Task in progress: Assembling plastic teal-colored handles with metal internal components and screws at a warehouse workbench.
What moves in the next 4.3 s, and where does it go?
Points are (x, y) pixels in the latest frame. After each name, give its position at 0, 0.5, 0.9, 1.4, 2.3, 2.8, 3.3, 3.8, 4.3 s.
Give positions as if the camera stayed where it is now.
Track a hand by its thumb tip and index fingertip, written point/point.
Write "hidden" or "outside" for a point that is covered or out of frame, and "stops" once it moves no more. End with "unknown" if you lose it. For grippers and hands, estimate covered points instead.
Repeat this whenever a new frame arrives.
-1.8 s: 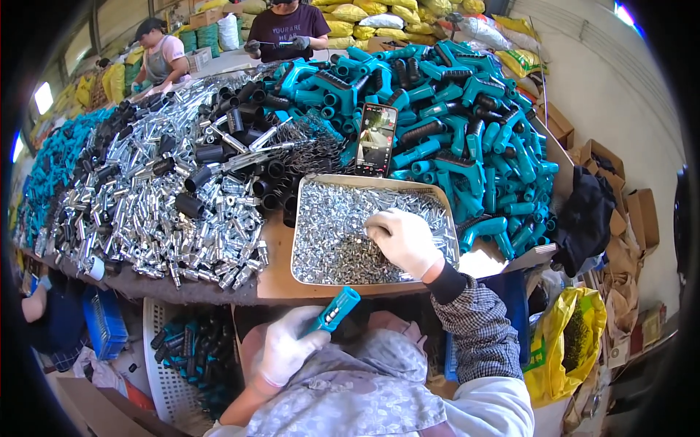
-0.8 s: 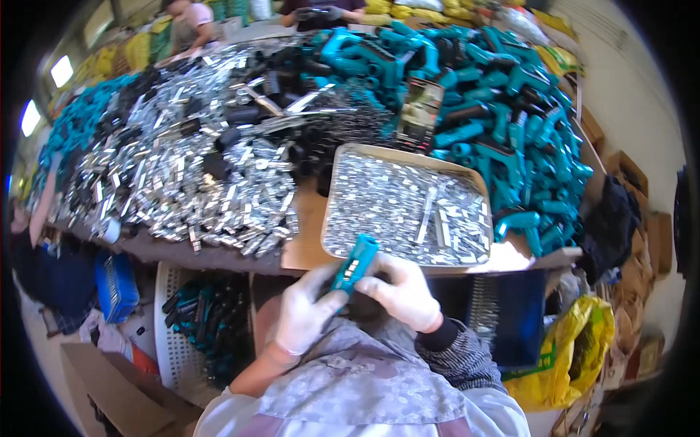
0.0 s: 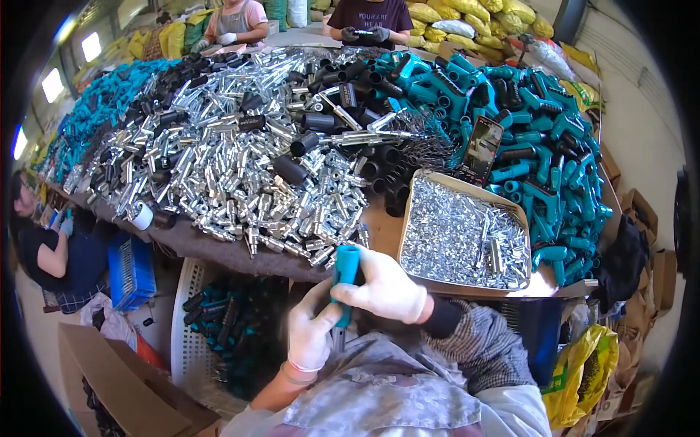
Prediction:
teal barrel tube with metal insert: (345, 282) (299, 300) (352, 301) (429, 335) (442, 331) (440, 326) (431, 328) (437, 328) (436, 325)
black plastic grip sleeve: (304, 144) (300, 147) (411, 278) (461, 308) (450, 328) (449, 323) stops
left hand: (339, 304)/(338, 278) (288, 318)/(305, 292) (346, 320)/(356, 298) (435, 333)/(429, 323) (450, 348)/(446, 319) (452, 345)/(444, 315) (448, 342)/(444, 307) stops
right hand: (334, 294)/(341, 269) (310, 146)/(300, 135) (404, 297)/(398, 253) (469, 309)/(455, 281) (532, 250)/(531, 245) (513, 224)/(515, 219) (473, 315)/(471, 300) (548, 256)/(550, 245) (562, 266)/(575, 252)

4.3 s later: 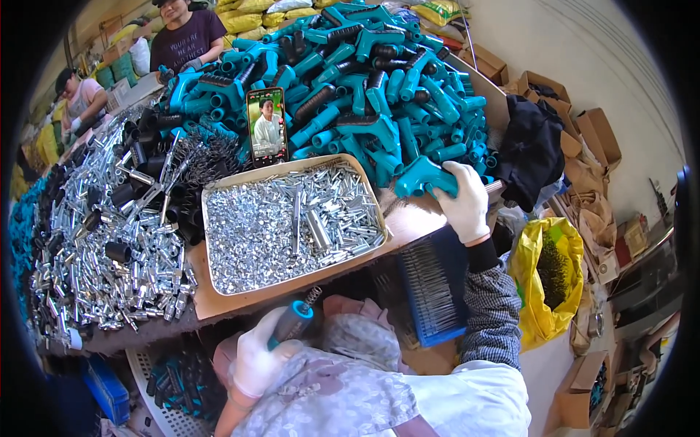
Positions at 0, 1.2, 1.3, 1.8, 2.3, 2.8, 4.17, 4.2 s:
teal barrel tube with metal insert: (283, 331) (276, 338) (269, 340) (264, 351) (254, 385) (252, 377) hidden hidden
black plastic grip sleeve: (291, 322) (284, 325) (278, 329) (278, 341) (272, 379) (267, 366) (230, 351) (243, 354)
teal pistol-grip handle: (422, 176) (345, 255) (341, 254) (330, 319) (313, 328) (309, 335) (235, 329) (243, 341)
left hand: (305, 343)/(288, 311) (296, 348)/(282, 315) (296, 352)/(275, 315) (282, 364)/(270, 329) (267, 390)/(275, 368) (271, 381)/(262, 355) (267, 363)/(257, 350) (271, 364)/(264, 351)
right hand: (439, 189)/(446, 167) (356, 268)/(369, 239) (353, 267)/(365, 239) (329, 343)/(307, 301) (316, 367)/(294, 375) (316, 296)/(288, 277) (283, 342)/(266, 331) (278, 355)/(262, 345)

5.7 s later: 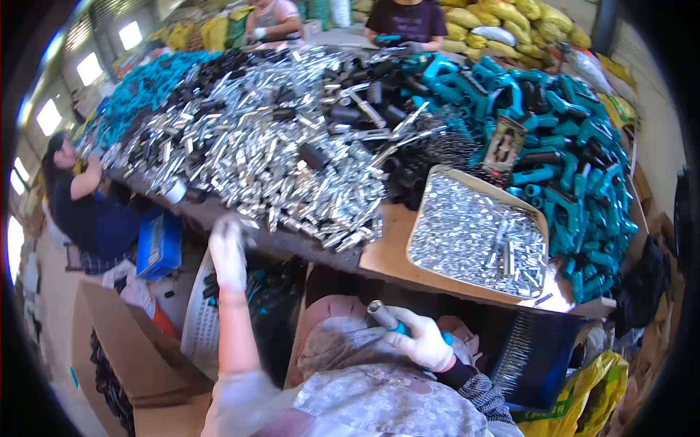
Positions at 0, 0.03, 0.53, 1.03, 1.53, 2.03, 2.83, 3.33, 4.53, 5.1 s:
teal barrel tube with metal insert: (398, 328) (397, 325) (409, 328) (412, 332) (421, 341) (422, 334) (422, 342) (434, 344) (427, 342) (429, 335)
teal pistol-grip handle: (445, 339) (446, 339) (477, 340) (489, 341) (489, 345) (501, 346) (498, 351) (494, 350) (492, 349) (495, 340)
silver metal nozzle: (247, 224) (269, 235) (375, 303) (384, 319) (384, 325) (394, 323) (395, 329) (411, 333) (394, 327) (399, 321)
left hand: (234, 222)/(241, 221) (259, 234)/(266, 235) (367, 298)/(372, 295) (378, 316)/(376, 312) (386, 329)/(386, 320) (393, 319)/(393, 317) (396, 326)/(397, 326) (399, 338)/(406, 328) (393, 337)/(398, 323) (406, 337)/(408, 317)
right hand: (381, 340)/(379, 310) (382, 337)/(381, 308) (395, 333)/(400, 305) (405, 336)/(406, 314) (411, 347)/(409, 326) (410, 343)/(415, 323) (410, 348)/(412, 331) (418, 349)/(416, 332) (412, 349)/(410, 331) (417, 346)/(416, 327)

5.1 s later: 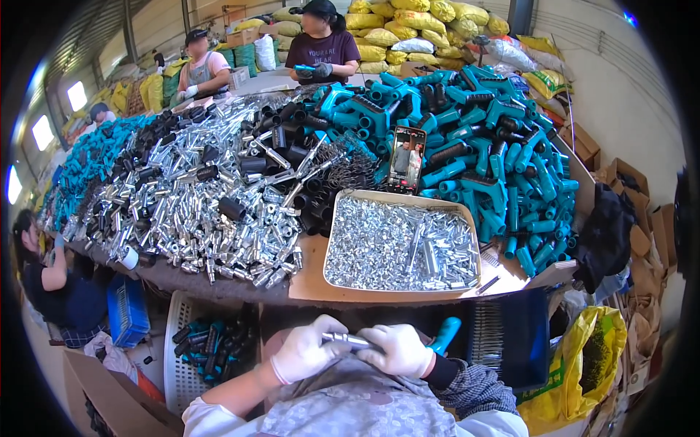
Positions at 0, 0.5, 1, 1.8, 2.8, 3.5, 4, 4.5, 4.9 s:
teal barrel tube with metal insert: (375, 346) (391, 374) (386, 370) hidden hidden hidden hidden hidden (237, 318)
teal pistol-grip handle: (444, 338) hidden hidden (333, 351) hidden hidden hidden hidden (182, 325)
silver metal nozzle: (338, 338) (351, 371) (346, 362) hidden hidden hidden hidden hidden (267, 312)
left hand: (348, 351)/(346, 333) (348, 373)/(362, 358) (344, 371)/(355, 354) (335, 363)/(332, 346) (353, 352)/(344, 338) (352, 353)/(345, 346) (359, 351)/(354, 344) (359, 346)/(356, 341) (177, 344)/(167, 325)
right hand: (364, 358)/(361, 341) (374, 373)/(365, 370) (377, 370)/(366, 370) (347, 319)/(346, 321) (348, 321)/(347, 319) (339, 323)/(339, 321) (351, 324)/(350, 322) (357, 318)/(357, 316) (395, 330)/(387, 330)

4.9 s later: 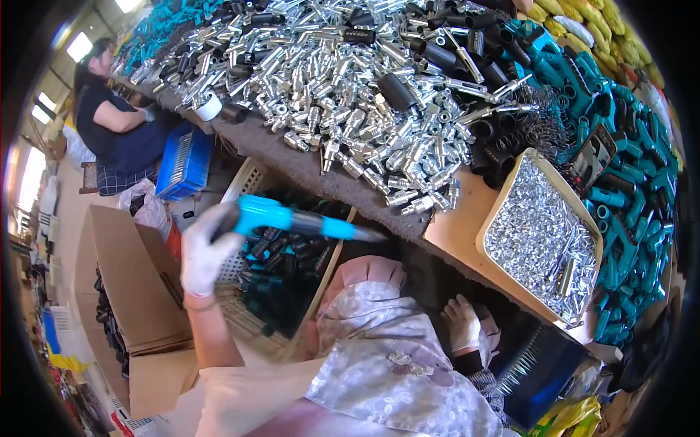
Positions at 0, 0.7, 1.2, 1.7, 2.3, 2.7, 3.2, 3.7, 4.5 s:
wide silver metal tube: (567, 275) (567, 275) (567, 275) (562, 271) (586, 313) (571, 312) (491, 308) (477, 308) (451, 306)
left hand: (238, 238)/(232, 208) (248, 213)/(254, 204) (331, 238)/(337, 222) (477, 287)/(487, 266) (455, 91)/(452, 81) (435, 72)/(438, 59) (458, 304)/(477, 275) (478, 358)/(502, 316) (454, 326)/(456, 298)
right hand: (469, 302)/(458, 295) (445, 303)/(435, 296) (498, 310)/(485, 297) (548, 274)/(566, 261) (596, 324)/(584, 296) (564, 314)/(561, 292) (468, 317)/(486, 292) (495, 334)/(470, 307) (533, 216)/(539, 205)

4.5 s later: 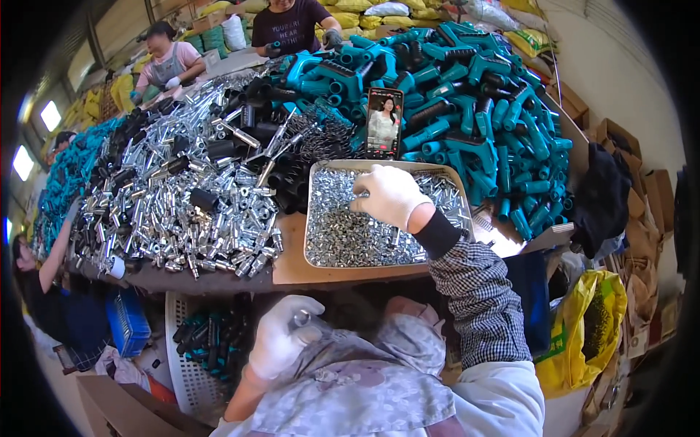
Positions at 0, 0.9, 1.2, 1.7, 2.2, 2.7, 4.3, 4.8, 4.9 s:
wide silver metal tube: (301, 319) (342, 303) (374, 327) (365, 335) (363, 335) (371, 334) (295, 319) (323, 329) (322, 331)
slotted silver metal shaft: hidden (373, 311) (381, 327) hidden hidden hidden (317, 302) (350, 319) (350, 321)
thin metal pin: hidden hidden hidden hidden hidden hidden (363, 300) (376, 306) (375, 309)
left hand: (326, 332)/(315, 311) (333, 303)/(328, 284) (366, 345)/(369, 317) (368, 347)/(370, 335) (366, 345)/(366, 331) (372, 344)/(371, 329) (312, 324)/(304, 300) (340, 338)/(336, 317) (340, 340)/(337, 319)
right hand: (354, 208)/(359, 195) (389, 303)/(368, 306) (385, 314)/(364, 315) (471, 297)/(470, 295) (478, 266)/(477, 262) (476, 268)/(476, 265) (384, 300)/(382, 296) (367, 318)/(370, 307) (364, 322)/(368, 308)

